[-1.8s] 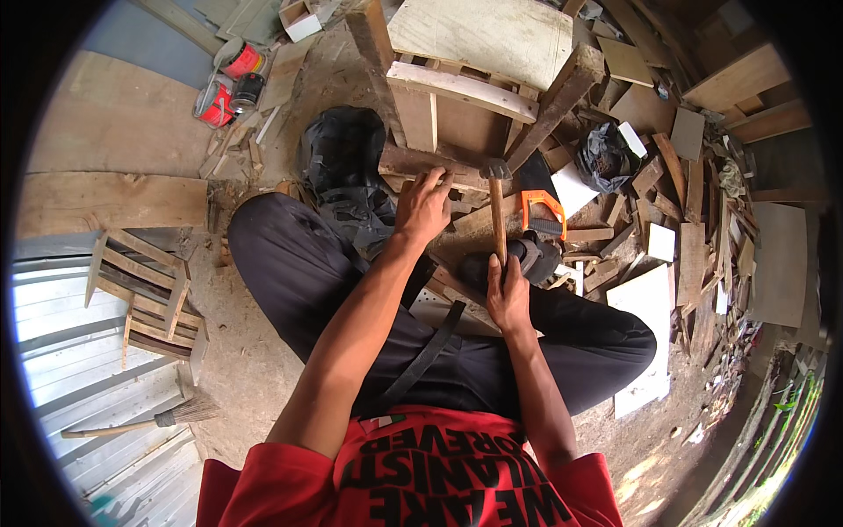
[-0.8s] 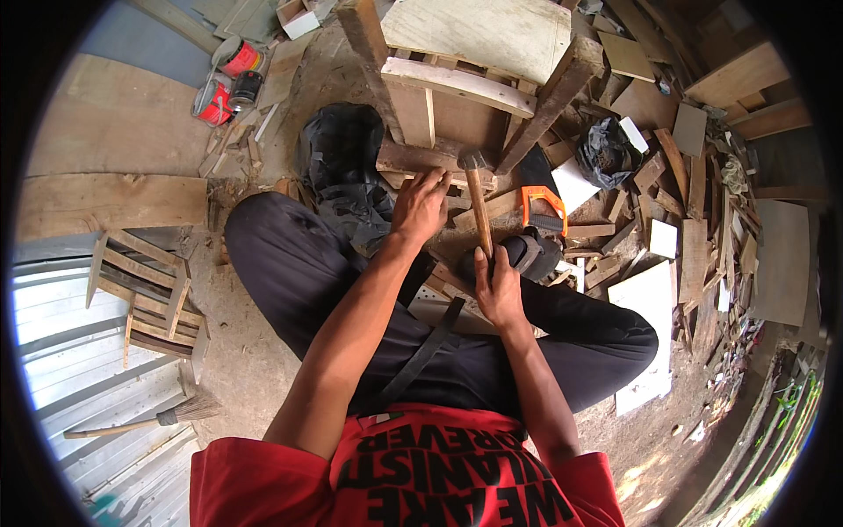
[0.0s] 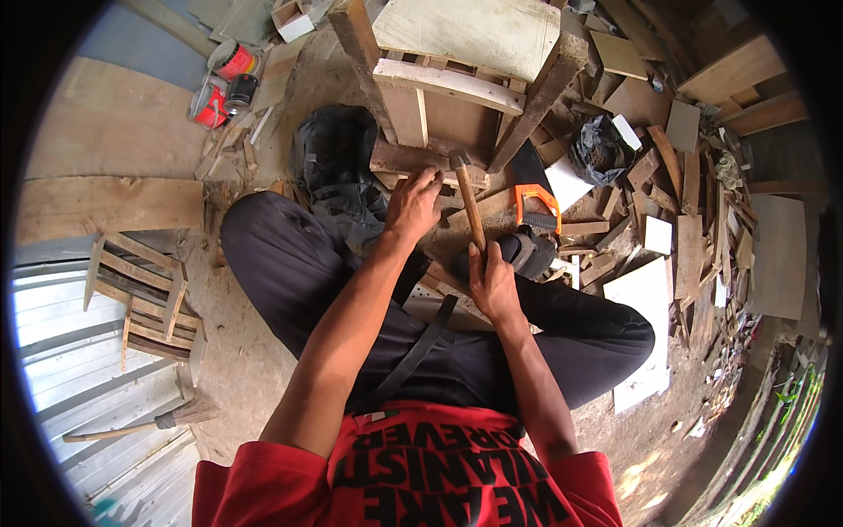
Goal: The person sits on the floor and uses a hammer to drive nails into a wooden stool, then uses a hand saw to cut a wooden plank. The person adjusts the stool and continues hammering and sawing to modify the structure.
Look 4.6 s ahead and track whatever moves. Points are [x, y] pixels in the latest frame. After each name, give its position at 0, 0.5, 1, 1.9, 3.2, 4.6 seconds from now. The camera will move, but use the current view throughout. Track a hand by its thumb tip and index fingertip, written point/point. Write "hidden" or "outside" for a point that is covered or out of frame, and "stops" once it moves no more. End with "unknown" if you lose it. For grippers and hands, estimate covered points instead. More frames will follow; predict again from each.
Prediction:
claw hammer with wooden handle: [469, 202] [488, 209] [491, 208] [493, 212] [487, 181] [462, 88]
small metal nail: hidden hidden [402, 110] [403, 61] [415, 62] [417, 64]
left hand: [435, 195]/[441, 173] [445, 168]/[440, 167] [399, 120]/[399, 117] [398, 66]/[400, 57] [411, 69]/[402, 62] [414, 72]/[408, 63]
right hand: [473, 250]/[482, 253] [485, 254]/[490, 264] [489, 257]/[492, 265] [491, 257]/[493, 265] [486, 258]/[483, 251] [502, 174]/[520, 183]

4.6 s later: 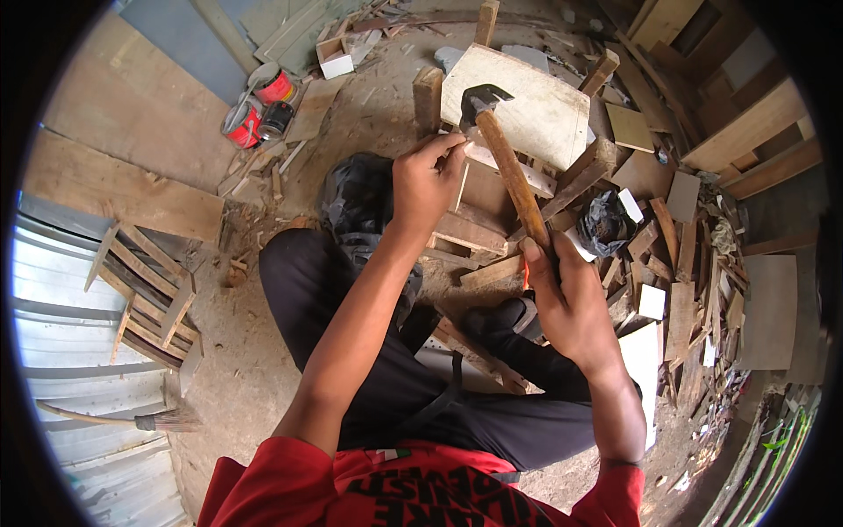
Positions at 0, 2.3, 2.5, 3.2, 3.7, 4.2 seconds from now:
claw hammer with wooden handle: [511, 174] [537, 163] [517, 175] [518, 169] [538, 150] [587, 118]
left hand: [464, 146]/[460, 137] [474, 153]/[441, 101] [479, 154]/[444, 104] [481, 153]/[443, 100] [484, 165]/[438, 98] [479, 163]/[431, 99]
right hand: [534, 252]/[546, 260] [555, 254]/[562, 252] [550, 254]/[557, 252] [557, 243]/[564, 239] [564, 238]/[572, 241] [584, 219]/[578, 227]

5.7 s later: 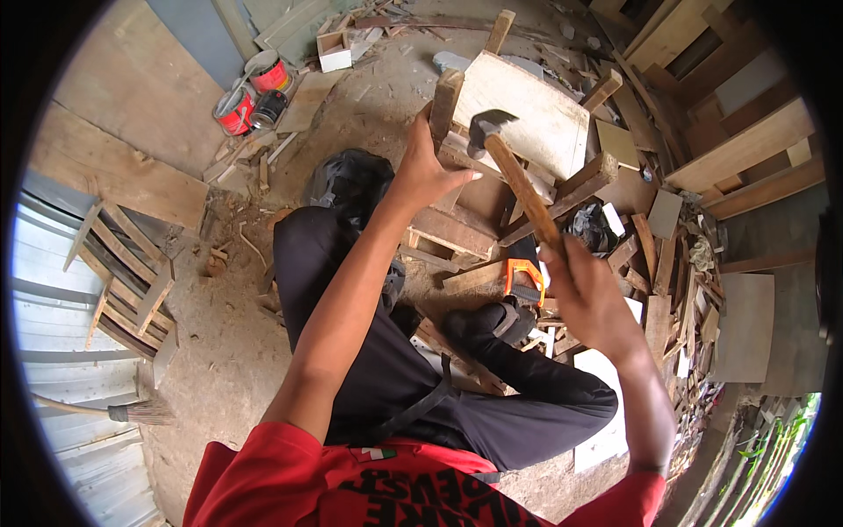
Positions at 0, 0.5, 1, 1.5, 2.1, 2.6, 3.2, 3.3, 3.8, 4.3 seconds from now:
claw hammer with wooden handle: [520, 188] [532, 180] [543, 175] [574, 163] [611, 146] [517, 208] [545, 294] [548, 299] [547, 304] [551, 313]
left hand: [474, 174]/[436, 106] [476, 175]/[437, 105] [473, 174]/[434, 108] [472, 175]/[433, 109] [472, 173]/[436, 107] [476, 179]/[432, 112] [444, 217]/[409, 186] [453, 216]/[430, 191] [482, 241]/[482, 205] [478, 250]/[473, 223]
right hand: [560, 246]/[565, 248] [564, 252]/[567, 257] [567, 245]/[568, 254] [585, 238]/[573, 245] [568, 244]/[566, 252] [525, 272]/[536, 271] [553, 319]/[565, 320] [552, 320]/[564, 323] [552, 333]/[560, 326] [572, 272]/[572, 271]

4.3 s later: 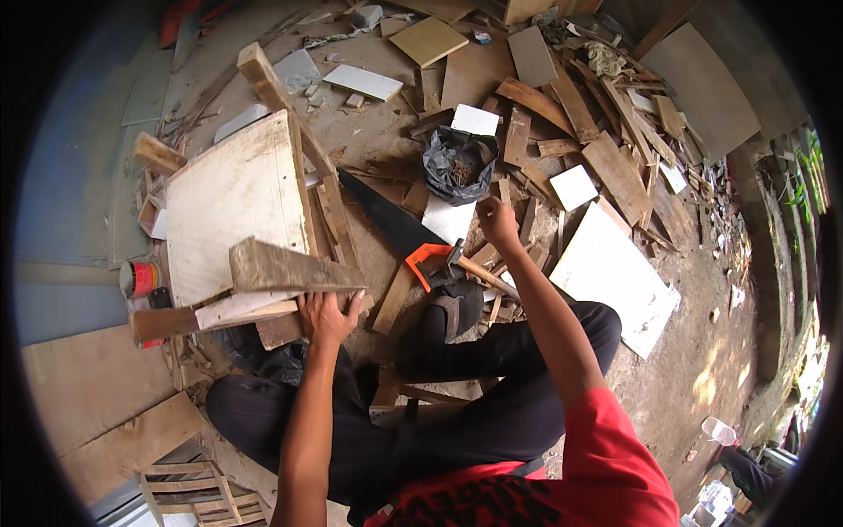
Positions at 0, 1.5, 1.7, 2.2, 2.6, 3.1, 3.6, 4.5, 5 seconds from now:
claw hammer with wooden handle: [483, 274] [483, 274] [483, 274] [471, 261] [469, 268] [469, 266] [468, 269] [472, 240] [346, 431]
wooden stool with white panel: [261, 263] [253, 280] stops
small metal nail: hidden [396, 293] [376, 297] [225, 328] [207, 316] [197, 311] [199, 310] [200, 303] [205, 295]
left hand: [360, 294]/[336, 275] [392, 300]/[389, 289] [372, 298]/[375, 297] [227, 342]/[220, 326] [205, 326]/[203, 321] [198, 322]/[191, 319] [198, 316]/[191, 316] [201, 311]/[196, 307] [205, 305]/[199, 303]
right hand: [481, 207]/[481, 205] [405, 286]/[398, 288] [403, 283]/[397, 289] [464, 259]/[473, 253] [460, 261]/[471, 261] [457, 264]/[470, 261] [457, 265]/[468, 261] [476, 231]/[479, 218] [348, 398]/[347, 397]

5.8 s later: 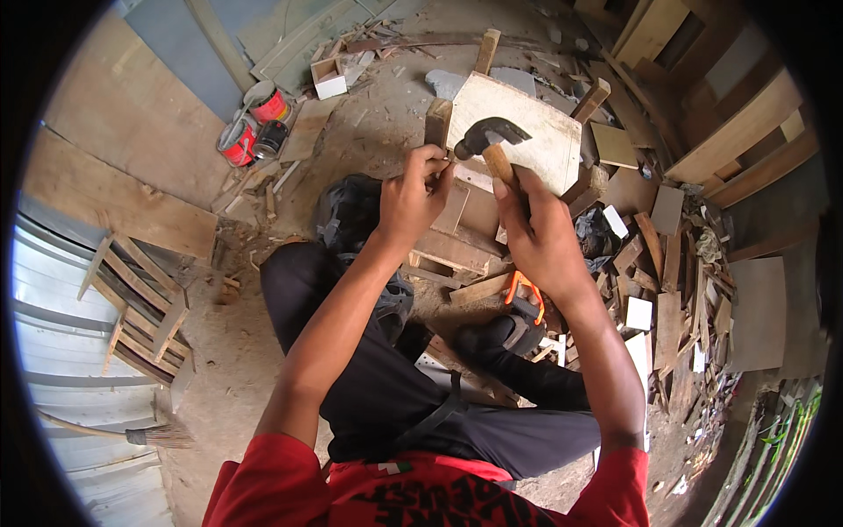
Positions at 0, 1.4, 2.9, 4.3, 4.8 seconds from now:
claw hammer with wooden handle: [504, 178] [495, 171] [541, 227] [474, 321] [523, 209]
left hand: [451, 169]/[437, 153] [453, 172]/[440, 166] [436, 172]/[428, 156] [407, 157]/[422, 158] [466, 187]/[452, 172]
right hand: [505, 191]/[511, 188] [494, 176]/[503, 172] [533, 237]/[533, 212] [473, 359]/[474, 344] [535, 271]/[506, 292]

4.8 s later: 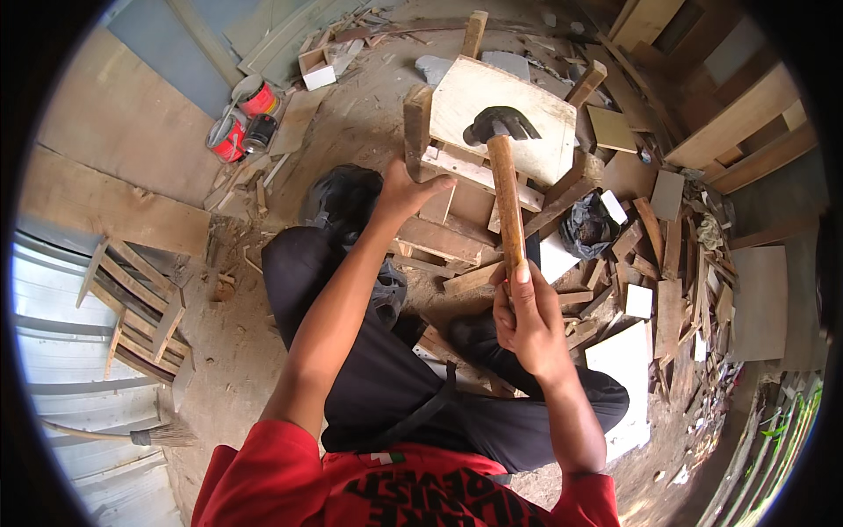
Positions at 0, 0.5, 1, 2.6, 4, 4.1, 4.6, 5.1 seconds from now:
claw hammer with wooden handle: [507, 198] [472, 185] [473, 180] [489, 159] [491, 162] [471, 191] [492, 159] [476, 184]
left hand: [451, 176]/[436, 160] [457, 183]/[440, 157] [457, 179]/[442, 157] [439, 162]/[435, 159] stops
right hand: [522, 264]/[492, 286] [506, 244]/[487, 268] [498, 262]/[484, 275] [514, 241]/[490, 264] [509, 249]/[491, 266] [502, 254]/[486, 270] [510, 246]/[494, 264] [505, 256]/[489, 275]

